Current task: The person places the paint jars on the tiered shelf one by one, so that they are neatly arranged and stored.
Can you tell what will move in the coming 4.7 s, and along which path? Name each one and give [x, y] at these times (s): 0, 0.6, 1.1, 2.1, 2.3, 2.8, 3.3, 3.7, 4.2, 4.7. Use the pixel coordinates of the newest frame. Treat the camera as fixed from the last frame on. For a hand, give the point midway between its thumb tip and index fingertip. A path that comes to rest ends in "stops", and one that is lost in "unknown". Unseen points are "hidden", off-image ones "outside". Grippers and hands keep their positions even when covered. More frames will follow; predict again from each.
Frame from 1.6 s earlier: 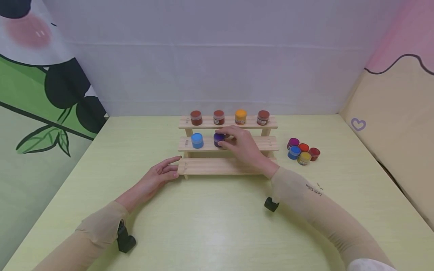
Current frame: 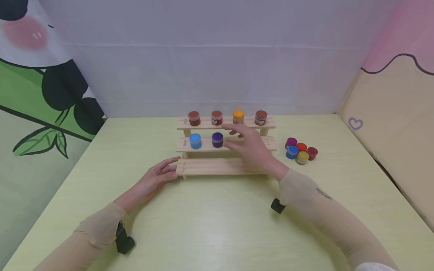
right hand: [217, 135] [235, 137] [258, 137] [292, 139] [296, 140] [303, 144] [304, 148] [304, 150] stops

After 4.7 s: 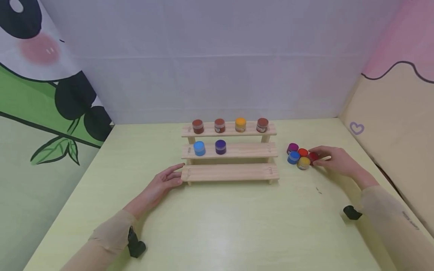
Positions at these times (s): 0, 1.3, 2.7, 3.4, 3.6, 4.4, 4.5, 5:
dark red paint jar: [313, 157] [292, 134] [252, 145] [244, 147] stops
right hand: [305, 157] [285, 132] [245, 145] [238, 145] stops

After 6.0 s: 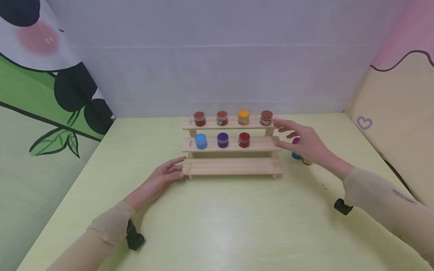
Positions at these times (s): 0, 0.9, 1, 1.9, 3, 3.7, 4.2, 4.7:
mustard yellow paint jar: [306, 162] [306, 162] [306, 162] [307, 162] [304, 148] [292, 137] [282, 133] [273, 133]
right hand: [268, 133] [296, 146] [297, 147] [298, 160] [295, 146] [283, 135] [273, 131] [266, 131]

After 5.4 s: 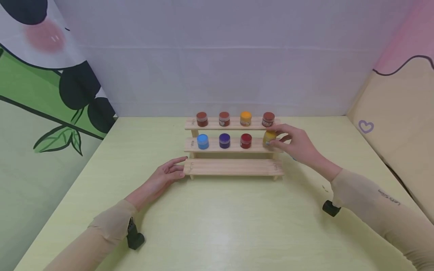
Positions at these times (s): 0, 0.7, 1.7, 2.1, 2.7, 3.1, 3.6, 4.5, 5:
right hand: [261, 136] [260, 141] [262, 139] [266, 138] [282, 138] [293, 139] [299, 144] [300, 150] [302, 149]

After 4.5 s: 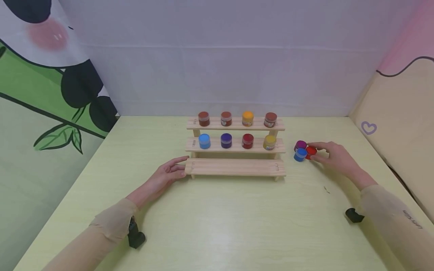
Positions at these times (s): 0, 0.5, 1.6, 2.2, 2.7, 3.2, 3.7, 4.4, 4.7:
bright red paint jar: [311, 152] [312, 151] [308, 133] [288, 123] [257, 132] [235, 146] [221, 161] [210, 165] [206, 165]
right hand: [302, 151] [304, 150] [301, 132] [282, 122] [252, 132] [229, 146] [214, 160] [203, 163] [199, 163]

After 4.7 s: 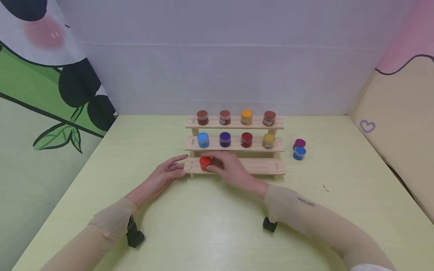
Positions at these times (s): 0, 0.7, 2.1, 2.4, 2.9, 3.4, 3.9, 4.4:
right hand: [198, 161] [199, 161] [231, 151] [245, 145] [273, 141] [290, 140] [294, 148] [294, 151]

